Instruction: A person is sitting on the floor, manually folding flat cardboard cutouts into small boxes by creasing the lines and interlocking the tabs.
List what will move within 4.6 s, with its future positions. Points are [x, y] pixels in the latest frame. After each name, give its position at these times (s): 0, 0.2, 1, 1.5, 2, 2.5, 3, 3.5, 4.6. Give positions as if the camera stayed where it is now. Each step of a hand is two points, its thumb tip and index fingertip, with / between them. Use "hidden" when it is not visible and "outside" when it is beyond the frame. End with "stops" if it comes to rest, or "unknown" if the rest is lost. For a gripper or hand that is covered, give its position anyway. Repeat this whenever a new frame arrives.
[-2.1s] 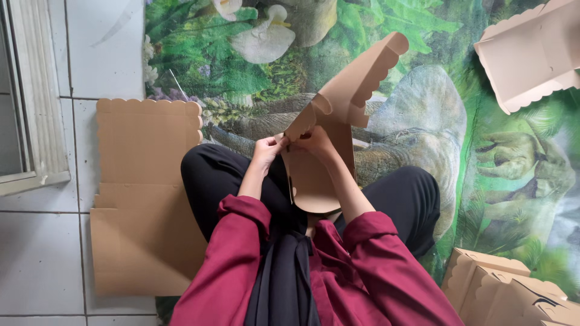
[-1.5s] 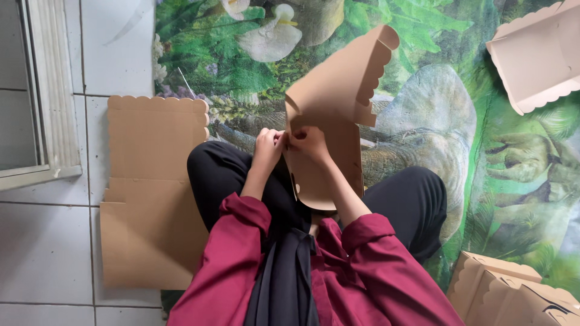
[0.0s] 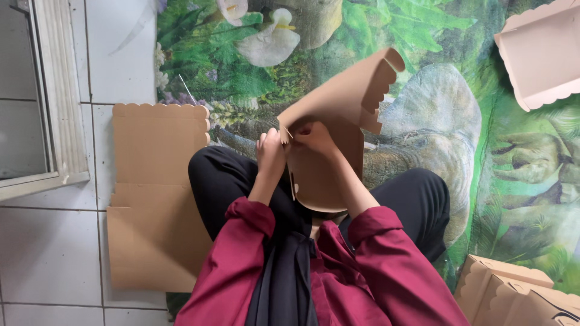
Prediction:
brown cardboard box with scalloped lid: [335, 122] [337, 122] [335, 119] [329, 120] [325, 120] [310, 115] [319, 114] [321, 119] [330, 126]
left hand: [289, 146]/[280, 143] [292, 148]/[288, 142] [295, 129]/[286, 129] [284, 129]/[279, 134] [287, 133]/[282, 133] [278, 130]/[277, 138] [281, 125]/[279, 136] [285, 120]/[281, 137] [305, 181]/[292, 154]
right hand: [293, 138]/[298, 135] [292, 140]/[293, 136] [294, 127]/[291, 128] [291, 127]/[289, 127] [291, 129]/[289, 128] [295, 136]/[296, 132] [345, 171]/[357, 168] [349, 175]/[355, 170] [352, 166]/[363, 164]

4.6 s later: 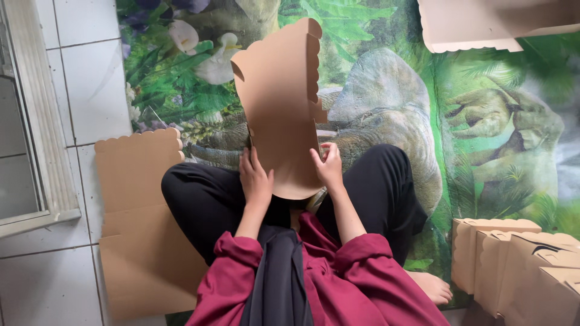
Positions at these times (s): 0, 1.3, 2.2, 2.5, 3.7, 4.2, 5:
brown cardboard box with scalloped lid: [282, 118] [275, 109] [271, 119] [271, 123] [275, 126] stops
left hand: [270, 172]/[251, 147] [325, 159]/[320, 135] [301, 125]/[301, 124] [303, 127]/[303, 132] [311, 133]/[307, 128] [312, 136]/[305, 132] [311, 134]/[309, 144]
right hand: [312, 151]/[324, 148] [310, 122]/[312, 119] [315, 128]/[322, 120] [310, 127]/[316, 121] [311, 130]/[315, 126] stops

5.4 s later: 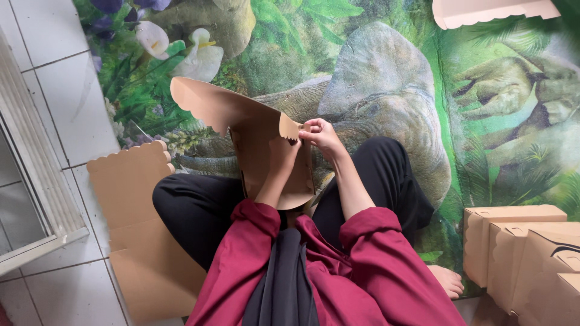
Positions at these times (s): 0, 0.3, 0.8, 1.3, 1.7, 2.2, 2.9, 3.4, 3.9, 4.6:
left hand: [294, 134]/[295, 144] [295, 140]/[292, 149] [296, 139]/[293, 147] [294, 140]/[290, 149] [296, 137]/[293, 133] [295, 134]/[292, 129] [294, 136]/[295, 140] [295, 133]/[294, 139] [296, 134]/[299, 127] [296, 129]/[295, 127]

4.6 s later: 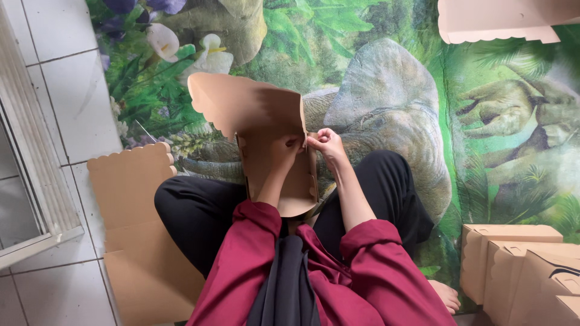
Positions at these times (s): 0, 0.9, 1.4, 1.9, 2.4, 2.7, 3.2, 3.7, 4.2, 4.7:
brown cardboard box with scalloped lid: [265, 135] [264, 136] [264, 136] [265, 139] [267, 137] [266, 137] [262, 141] [265, 142] [268, 139] [273, 146]
left hand: [301, 140]/[300, 137] [304, 140]/[300, 137] [302, 141]/[299, 137] [301, 142]/[299, 139] [303, 138]/[303, 137] [303, 139]/[301, 139] [299, 140]/[301, 141] [299, 140]/[299, 142] [295, 143]/[295, 141] [253, 197]/[231, 182]
right hand: [308, 139]/[318, 136] [305, 143]/[311, 135] [308, 140]/[313, 135] [307, 143]/[317, 134] [306, 149]/[311, 149] [308, 147]/[313, 149] [307, 144]/[310, 145] [304, 139]/[310, 145] [302, 142]/[307, 145] [301, 150]/[310, 156]

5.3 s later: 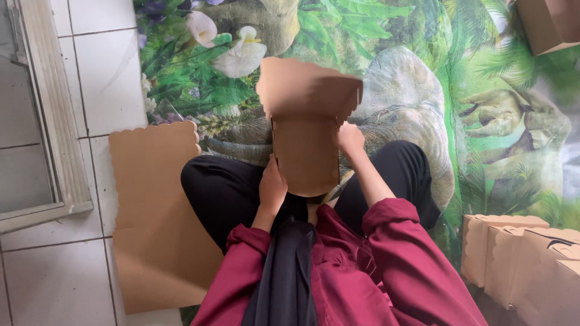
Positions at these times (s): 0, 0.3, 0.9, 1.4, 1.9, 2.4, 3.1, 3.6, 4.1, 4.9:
brown cardboard box with scalloped lid: [307, 126] [312, 124] [308, 124] [314, 122] [312, 113] [312, 106] [310, 132] [317, 127] [303, 100] [304, 92]
left hand: [278, 171]/[272, 155] [276, 172]/[273, 154] [275, 166]/[273, 159] [274, 160]/[275, 153] [290, 166]/[275, 145] [299, 180]/[299, 180] [307, 175]/[291, 170] [298, 171]/[297, 173] [306, 165]/[300, 166] [292, 161]/[290, 136]
right hand: [335, 127]/[339, 132] [339, 129]/[340, 133] [330, 165]/[340, 166] [336, 160]/[339, 165] [325, 190]/[332, 186] [361, 79]/[384, 47] [347, 147]/[330, 143] [384, 146]/[395, 137] [348, 148]/[346, 152] [339, 148]/[338, 147]

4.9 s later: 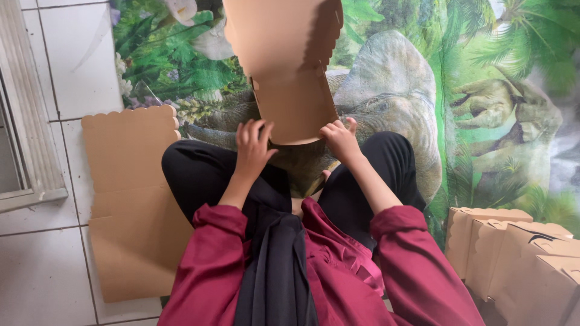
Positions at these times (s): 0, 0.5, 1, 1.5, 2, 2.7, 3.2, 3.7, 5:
brown cardboard box with scalloped lid: [288, 77] [286, 77] [296, 108] [297, 110] [306, 109] [304, 114] [295, 114] [293, 108] [295, 107]
left hand: [274, 150]/[271, 124] [291, 157]/[288, 135] [284, 137]/[280, 128] [263, 146]/[268, 145] [296, 136]/[286, 142] [305, 150]/[295, 147] [302, 149]/[285, 145] [294, 153]/[294, 146] [295, 143]/[292, 141]
right hand: [325, 138]/[324, 137] [308, 39]/outside [333, 127]/[325, 124] [342, 117]/[332, 120] [360, 145]/[360, 139] [317, 156]/[319, 154] [310, 151]/[314, 153] [309, 149]/[314, 148] [300, 143]/[306, 140]

